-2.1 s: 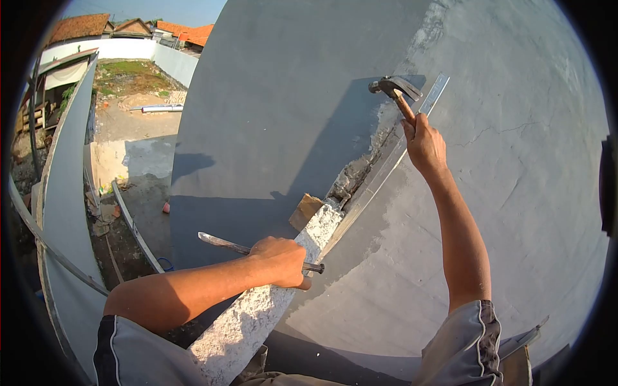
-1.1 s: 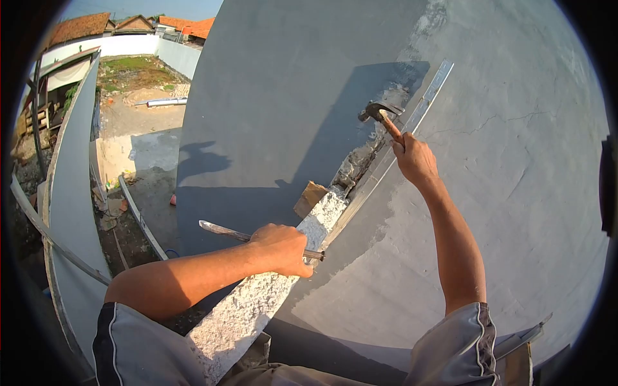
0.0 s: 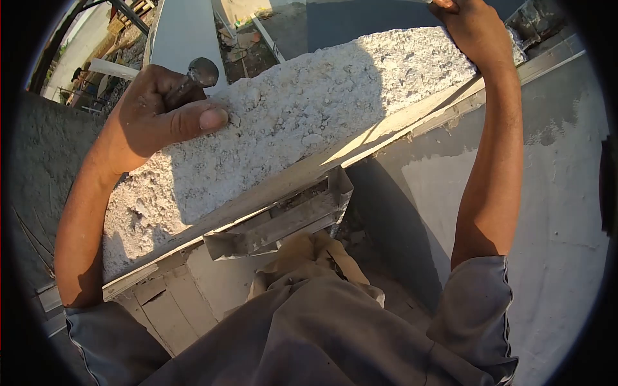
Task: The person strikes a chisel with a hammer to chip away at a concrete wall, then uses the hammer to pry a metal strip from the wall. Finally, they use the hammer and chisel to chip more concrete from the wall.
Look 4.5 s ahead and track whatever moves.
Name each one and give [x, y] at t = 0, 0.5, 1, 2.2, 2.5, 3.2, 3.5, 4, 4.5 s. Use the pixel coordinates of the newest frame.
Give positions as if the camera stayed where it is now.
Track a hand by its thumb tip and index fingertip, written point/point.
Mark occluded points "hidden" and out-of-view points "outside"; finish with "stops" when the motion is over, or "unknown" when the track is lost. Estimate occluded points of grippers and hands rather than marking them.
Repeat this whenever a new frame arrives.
claw hammer with wooden handle: [444, 4] outside outside outside outside [416, 4] [420, 9] [419, 6] outside
steel chisel: [182, 94] [169, 103] [165, 106] [171, 100] [96, 196] [88, 221] [93, 217] [101, 216] [94, 211]
left hand: [220, 118]/[183, 131] [209, 133]/[216, 131] [206, 142]/[204, 140] [200, 120]/[186, 122] [116, 202]/[104, 219] [119, 229]/[107, 216] [122, 221]/[114, 209] [124, 213]/[123, 205] [116, 210]/[117, 204]
right hand: [431, 12]/[445, 14] [441, 9]/[455, 14] [441, 10]/[456, 14] [435, 6]/[455, 13] [436, 9]/[455, 15] [456, 14]/[461, 16] [450, 19]/[458, 21] [446, 14]/[454, 20] [452, 11]/[456, 10]

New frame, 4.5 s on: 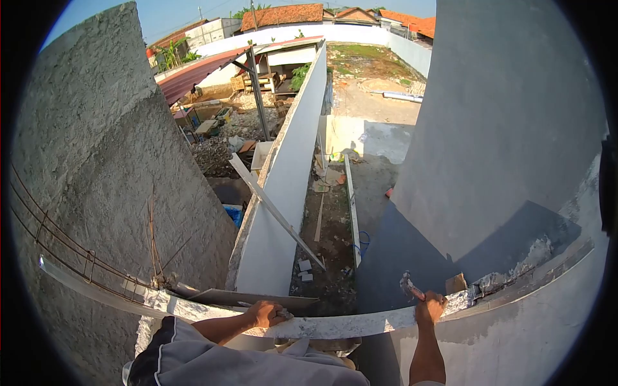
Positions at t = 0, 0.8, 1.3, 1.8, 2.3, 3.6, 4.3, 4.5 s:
claw hammer with wooden handle: [415, 291] [415, 384] outside outside outside [454, 375] outside outside
steel chisel: [266, 310] [377, 282] [466, 279] [500, 285] [493, 289] [530, 291] [538, 288] [539, 288]
left hand: [285, 319]/[278, 313] [384, 290]/[382, 281] [471, 285]/[468, 286] [491, 285]/[496, 276] [490, 291]/[488, 292] [533, 288]/[531, 295] [542, 283]/[540, 292] [543, 284]/[540, 292]
right hand: [424, 298]/[425, 298] [411, 377]/[405, 382] outside outside outside [480, 351]/[474, 366] [491, 371]/[480, 385] [497, 365]/[486, 379]

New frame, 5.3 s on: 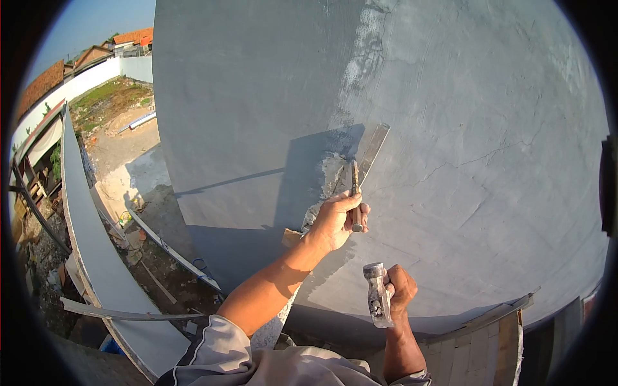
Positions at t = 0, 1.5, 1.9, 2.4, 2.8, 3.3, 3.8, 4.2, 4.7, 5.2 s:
claw hammer with wooden handle: [380, 293] [394, 261] [403, 314] [394, 252] [396, 266] [390, 268] [383, 243] [368, 310] [355, 317] [357, 309]
steel chisel: [355, 195] [360, 186] [359, 182] [358, 179] [357, 183] [358, 180] [360, 184] [317, 209] [330, 187] [333, 185]
left hand: [358, 196]/[362, 200] [360, 178]/[365, 184] [358, 173]/[363, 183] [360, 171]/[365, 176] [358, 175]/[364, 181] [357, 174]/[363, 181] [362, 177]/[367, 181] [312, 216]/[318, 214] [324, 190]/[331, 189] [329, 184]/[335, 186]
right hand: [381, 268]/[389, 284] [386, 257]/[394, 275] [401, 268]/[401, 279] [388, 250]/[395, 264] [389, 260]/[396, 270] [392, 260]/[396, 272] [390, 245]/[397, 260] [361, 316]/[366, 323] [347, 324]/[352, 326] [348, 316]/[352, 316]

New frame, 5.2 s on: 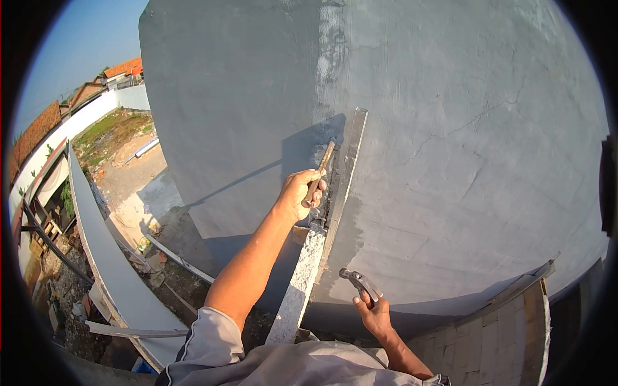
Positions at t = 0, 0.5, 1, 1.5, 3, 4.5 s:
claw hammer with wooden handle: [364, 291] [362, 207] [412, 269] [352, 182] [307, 170] [320, 157]
steel chisel: [320, 173] [341, 160] [336, 157] [296, 256] [274, 311] [274, 310]
left hand: [315, 172]/[322, 174] [343, 156]/[349, 161] [333, 148]/[336, 153] [295, 262]/[295, 264] [277, 315]/[270, 314] [277, 314]/[270, 313]
right hand: [355, 299]/[361, 300] [363, 221]/[368, 229] [365, 233]/[378, 230] [349, 198]/[356, 198] [316, 183]/[326, 181] [322, 172]/[335, 171]

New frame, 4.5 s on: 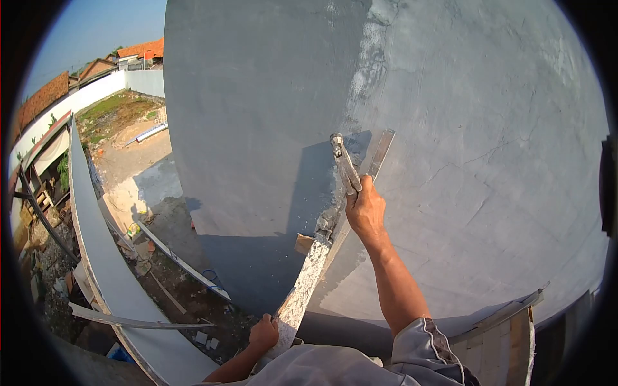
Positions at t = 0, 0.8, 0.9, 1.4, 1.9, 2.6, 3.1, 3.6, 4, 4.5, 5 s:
claw hammer with wooden handle: [348, 172] [364, 221] [362, 265] [368, 371] outside [370, 382] [376, 346] [372, 309] [370, 302] [382, 281] [394, 270]
steel chisel: [274, 317] [279, 309] [279, 309] [275, 314] [266, 322] [269, 321] [267, 321] [275, 313] [277, 309] [301, 244] [338, 198]
left hand: [277, 321]/[269, 320] [281, 322]/[266, 319] [285, 323]/[266, 319] [284, 323]/[268, 324] [278, 327]/[266, 326] [280, 321]/[270, 325] [282, 322]/[269, 324] [286, 326]/[266, 322] [285, 321]/[267, 323] [301, 253]/[305, 251] [340, 198]/[343, 200]
right hand: [349, 187]/[360, 187] [360, 234]/[368, 238] [357, 269]/[363, 272] [362, 379]/[366, 380] outside outside [373, 355]/[374, 352] [369, 320]/[373, 326] [367, 313]/[374, 320] [376, 291]/[381, 292] [388, 283]/[390, 278]

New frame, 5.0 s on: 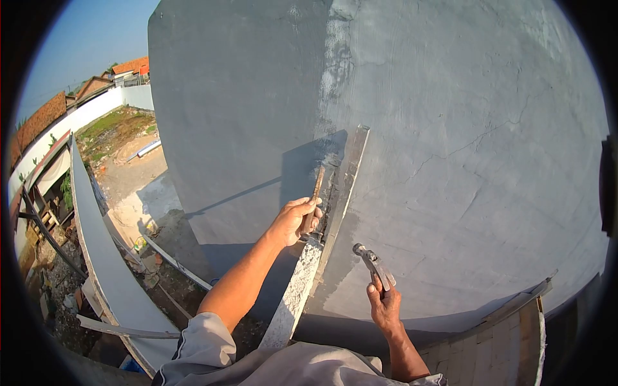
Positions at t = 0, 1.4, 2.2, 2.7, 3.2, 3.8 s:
claw hammer with wooden handle: [376, 271] [415, 200] [347, 121] [341, 156] [445, 131] [374, 121]
steel chisel: [313, 201] [306, 154] [312, 144] [319, 142] [327, 139] [337, 134]
left hand: [313, 201]/[319, 202] [315, 153]/[315, 154] [320, 151]/[317, 149] [321, 159]/[325, 153] [333, 148]/[333, 146] [335, 143]/[334, 142]
right hand: [369, 285]/[373, 279] [408, 222]/[408, 222] [342, 153]/[353, 128] [345, 167]/[364, 165] [409, 159]/[414, 159] [382, 139]/[400, 150]

